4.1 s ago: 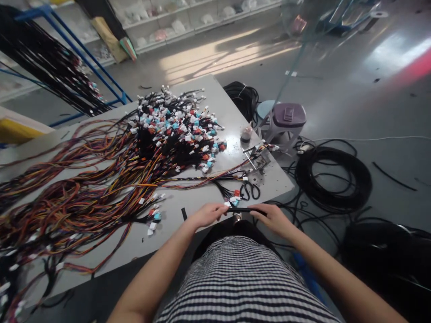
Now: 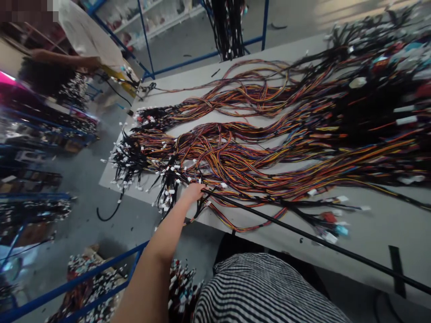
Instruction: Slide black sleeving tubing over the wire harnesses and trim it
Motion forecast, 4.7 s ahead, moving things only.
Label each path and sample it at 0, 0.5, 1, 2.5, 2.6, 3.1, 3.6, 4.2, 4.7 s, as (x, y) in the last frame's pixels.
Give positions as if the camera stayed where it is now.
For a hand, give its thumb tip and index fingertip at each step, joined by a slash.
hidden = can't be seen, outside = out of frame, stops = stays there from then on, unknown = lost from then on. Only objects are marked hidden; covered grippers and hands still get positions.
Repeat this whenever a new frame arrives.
black sleeving tube: (303, 233) (304, 225) (231, 194) (235, 219) (234, 216) (233, 216) (233, 219) (226, 217) (227, 212)
wire harness with connectors: (205, 191) (201, 187) (185, 190) (169, 201) (168, 204) (173, 210) (177, 209) (168, 210) (170, 206)
left hand: (206, 189)/(203, 192) (198, 186)/(198, 190) (182, 191)/(185, 188) (161, 197)/(169, 199) (159, 198)/(168, 203) (162, 196)/(166, 207) (163, 193)/(169, 205) (150, 195)/(161, 206) (153, 192)/(161, 203)

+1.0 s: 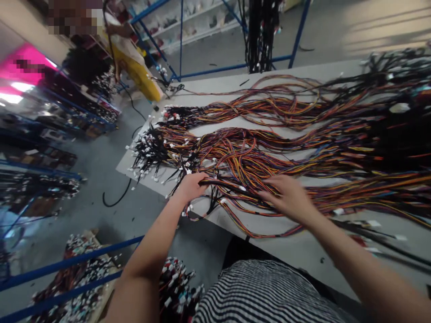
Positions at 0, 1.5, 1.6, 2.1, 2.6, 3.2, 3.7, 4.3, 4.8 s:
black sleeving tube: (259, 195) (264, 219) (263, 216) (263, 215) (263, 218) (259, 214) (256, 210) (259, 220) (252, 208)
wire harness with connectors: (212, 183) (193, 191) (192, 194) (197, 201) (200, 200) (193, 200) (193, 196) (196, 202) (191, 190)
left hand: (207, 184)/(210, 182) (188, 186)/(194, 189) (186, 186)/(193, 193) (186, 186)/(190, 197) (189, 183)/(194, 195) (177, 182)/(186, 194) (178, 180)/(185, 193) (187, 186)/(193, 200) (178, 188)/(192, 194)
right hand: (250, 192)/(252, 182) (196, 199)/(199, 193) (195, 206)/(195, 198) (201, 214)/(215, 217) (207, 214)/(214, 212) (191, 214)/(204, 210) (199, 203)/(208, 208) (203, 208)/(208, 210) (191, 199)/(196, 199)

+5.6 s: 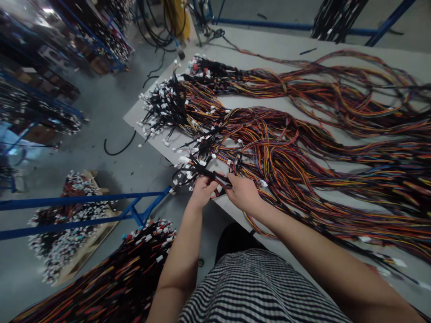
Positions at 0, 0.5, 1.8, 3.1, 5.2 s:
black sleeving tube: (306, 224) (302, 226) (315, 244) (377, 288) outside
wire harness with connectors: (215, 178) (215, 176) (224, 185) (224, 177) hidden
left hand: (220, 181)/(222, 178) (214, 173)/(217, 174) unknown
right hand: (225, 184)/(227, 182) (227, 184)/(227, 182) (232, 202)/(231, 203) (227, 193)/(234, 183) unknown

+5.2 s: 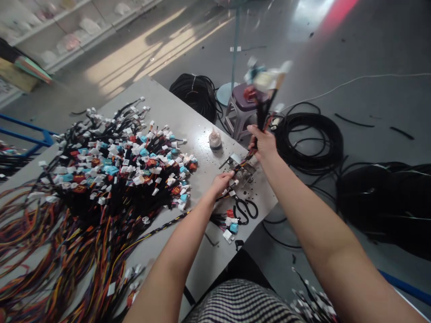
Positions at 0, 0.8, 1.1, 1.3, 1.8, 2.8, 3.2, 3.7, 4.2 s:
black sleeving tube: (209, 219) (205, 232) (207, 241) (208, 240) (213, 244) (216, 254) (224, 292) outside outside
wire harness with connectors: (249, 154) (244, 159) (243, 161) (244, 160) (236, 168) (248, 183) (282, 243) outside outside
black scissors: (244, 206) (244, 206) (244, 206) (242, 206) (253, 216) stops
left hand: (235, 169)/(234, 179) (234, 166)/(234, 180) (234, 167)/(231, 180) (235, 161)/(236, 176) (227, 168)/(229, 184) (245, 192)/(245, 200) (250, 266)/(255, 261) outside outside
right hand: (248, 123)/(252, 129) (248, 137)/(248, 147) (247, 180)/(251, 179) (244, 214)/(246, 205) (247, 212)/(251, 222) (250, 215)/(254, 213) (300, 218)/(284, 230) unknown

